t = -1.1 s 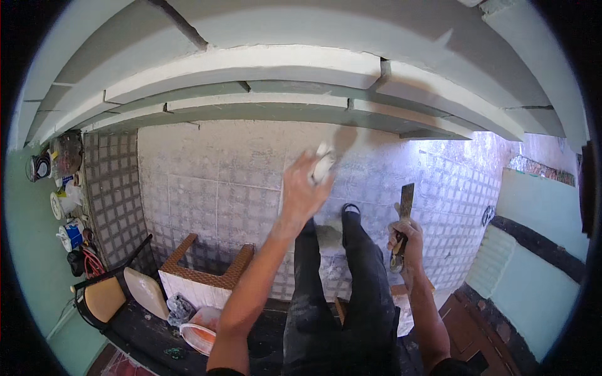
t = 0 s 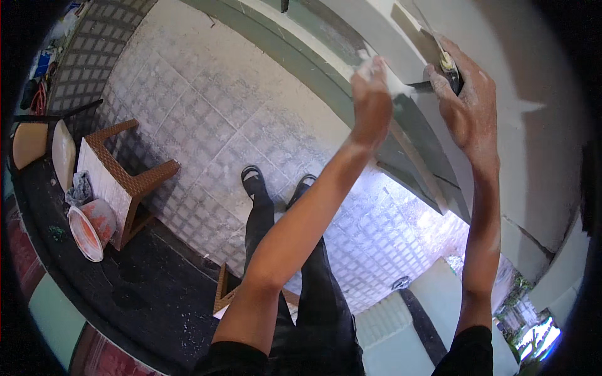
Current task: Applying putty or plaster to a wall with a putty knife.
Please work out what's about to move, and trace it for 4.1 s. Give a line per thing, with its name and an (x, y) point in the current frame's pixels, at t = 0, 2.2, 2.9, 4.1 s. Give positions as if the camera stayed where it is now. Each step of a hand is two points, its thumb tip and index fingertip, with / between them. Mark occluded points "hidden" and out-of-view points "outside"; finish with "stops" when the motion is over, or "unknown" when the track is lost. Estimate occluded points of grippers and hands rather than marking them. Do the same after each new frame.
metal putty knife: (445, 59) (458, 72) stops
folded white sandpaper: (367, 66) (353, 52) (310, 13) (358, 48)
left hand: (378, 60)/(394, 64) (344, 41)/(328, 31) (344, 35)/(347, 31) (373, 59)/(360, 61)
right hand: (433, 71)/(432, 39) (438, 77)/(446, 53) stops

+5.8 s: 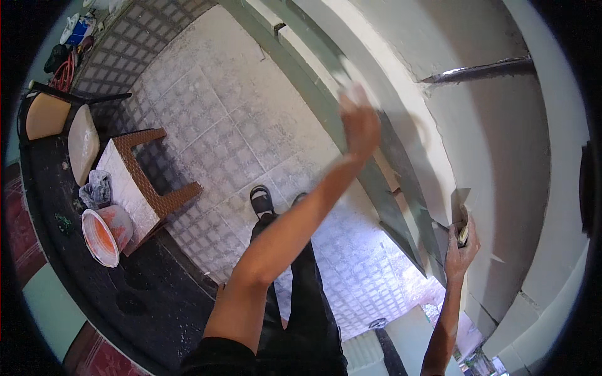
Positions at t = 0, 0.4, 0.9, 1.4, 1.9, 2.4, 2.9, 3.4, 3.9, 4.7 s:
metal putty knife: (465, 229) (466, 231) (462, 232) (464, 231) (465, 231) (464, 231) (461, 223) (456, 219) (381, 233) (238, 233)
folded white sandpaper: (349, 83) (360, 95) (337, 73) (313, 44) (346, 87) (365, 108) (343, 85) (339, 90) (309, 201) (253, 207)
left hand: (364, 98)/(363, 95) (358, 95)/(349, 87) (349, 77)/(344, 81) (330, 65)/(328, 66) (355, 86)/(354, 89) (374, 114)/(370, 113) (354, 95)/(354, 97) (353, 97)/(354, 108) (302, 217)/(309, 205) (226, 205)/(236, 189)
right hand: (451, 230)/(462, 211) (451, 228)/(462, 212) (451, 230)/(461, 211) (449, 231)/(460, 210) (452, 229)/(463, 210) (452, 230)/(463, 210) (447, 225)/(459, 209) (445, 223)/(454, 206) (379, 249)/(400, 229) (257, 222)/(261, 208)

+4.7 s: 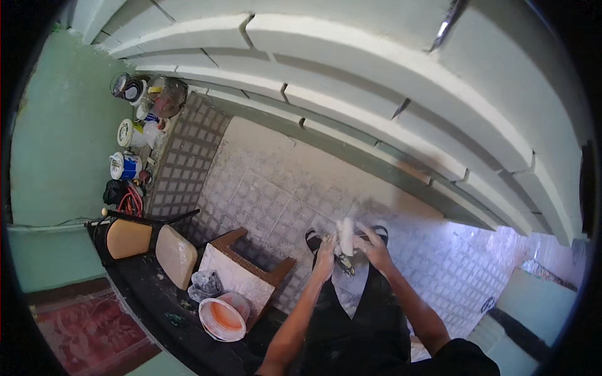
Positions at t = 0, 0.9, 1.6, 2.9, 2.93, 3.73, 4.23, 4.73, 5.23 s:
metal putty knife: (342, 259) (324, 125) (316, 133) (321, 135) stops
folded white sandpaper: (346, 236) (395, 149) (391, 112) (383, 119) (379, 123) (379, 123) (373, 132) (383, 137) (363, 110)
left hand: (328, 244)/(330, 233) (318, 130)/(327, 104) (313, 136)/(327, 106) (318, 135)/(330, 106) stops
right hand: (353, 239)/(351, 232) (388, 147)/(391, 140) (387, 115)/(400, 104) (381, 122)/(389, 118) (381, 123)/(388, 120) (384, 119)/(394, 116) (380, 128)/(388, 125) (391, 137)/(393, 133) (374, 108)/(387, 106)

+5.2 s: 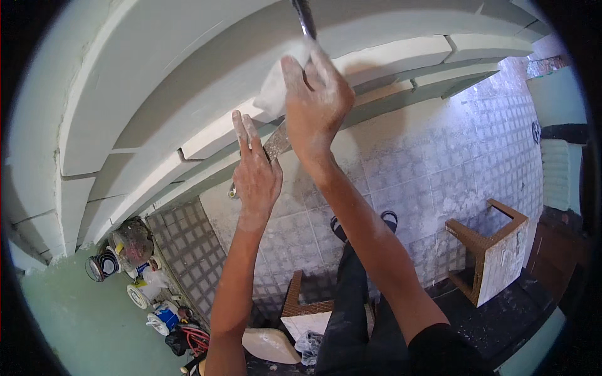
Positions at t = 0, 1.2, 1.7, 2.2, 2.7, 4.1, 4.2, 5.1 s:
metal putty knife: (268, 153) (273, 153) (274, 152) (275, 150) (276, 150) (275, 143) stops
folded white sandpaper: (278, 83) (344, 60) (342, 55) (386, 68) (382, 98) (339, 40) (340, 51) (333, 64)
right hand: (287, 67)/(300, 48) (325, 59)/(341, 56) (321, 55)/(334, 57) (373, 65)/(378, 67) (411, 86)/(378, 69) (351, 46)/(343, 36) (349, 47)/(341, 36) (344, 52)/(336, 45)

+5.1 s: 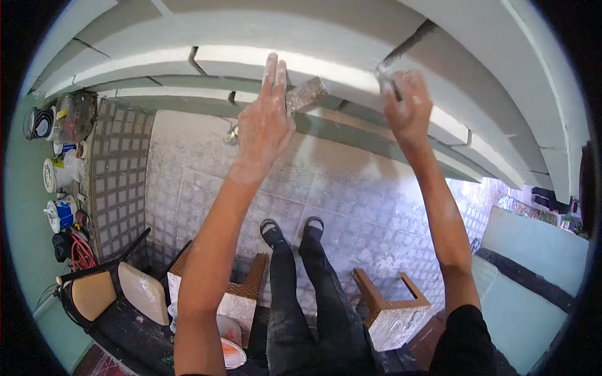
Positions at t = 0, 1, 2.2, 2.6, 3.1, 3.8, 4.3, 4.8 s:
metal putty knife: (285, 104) (278, 101) (283, 101) (276, 93) (261, 247) (313, 197) (322, 36) (303, 55)
folded white sandpaper: (387, 81) (412, 64) (395, 78) (381, 146) (265, 221) (284, 176) (279, 110) (239, 79)
left hand: (277, 109)/(277, 61) (272, 105)/(281, 64) (276, 108)/(285, 67) (272, 102)/(280, 64) (258, 240)/(269, 224) (293, 190)/(297, 177) (274, 107)/(296, 108) (227, 76)/(239, 68)
right hand: (403, 80)/(402, 71) (410, 73)/(410, 65) (409, 77)/(411, 71) (369, 134)/(373, 133) (273, 228)/(275, 214) (326, 214)/(321, 178) (329, 59)/(330, 44) (313, 75)/(311, 56)

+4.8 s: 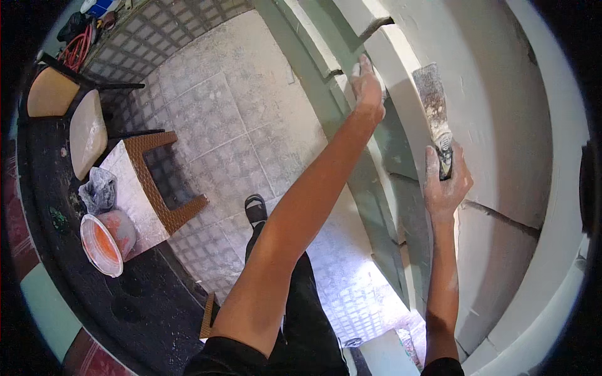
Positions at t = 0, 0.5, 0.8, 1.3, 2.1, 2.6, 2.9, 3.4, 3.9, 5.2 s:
metal putty knife: (439, 130) (436, 130) (439, 130) (436, 127) (443, 131) (443, 129) (440, 128) (441, 132) (444, 138) (403, 107)
folded white sandpaper: (360, 71) (360, 55) (368, 74) (368, 77) (376, 72) (370, 70) (364, 67) (390, 118) (390, 110) (390, 83)
left hand: (357, 60)/(368, 64) (362, 56)/(365, 55) (367, 81)/(364, 77) (371, 91)/(367, 87) (376, 77)/(376, 75) (376, 81)/(378, 84) (365, 71)/(370, 76) (381, 108)/(380, 113) (382, 106)/(380, 112) (404, 88)/(384, 52)
right hand: (428, 150)/(441, 137) (426, 151)/(441, 140) (426, 152)/(442, 139) (426, 149)/(439, 138) (433, 151)/(446, 141) (431, 150)/(445, 140) (427, 149)/(441, 139) (429, 150)/(442, 140) (432, 154)/(446, 144) (397, 133)/(411, 103)

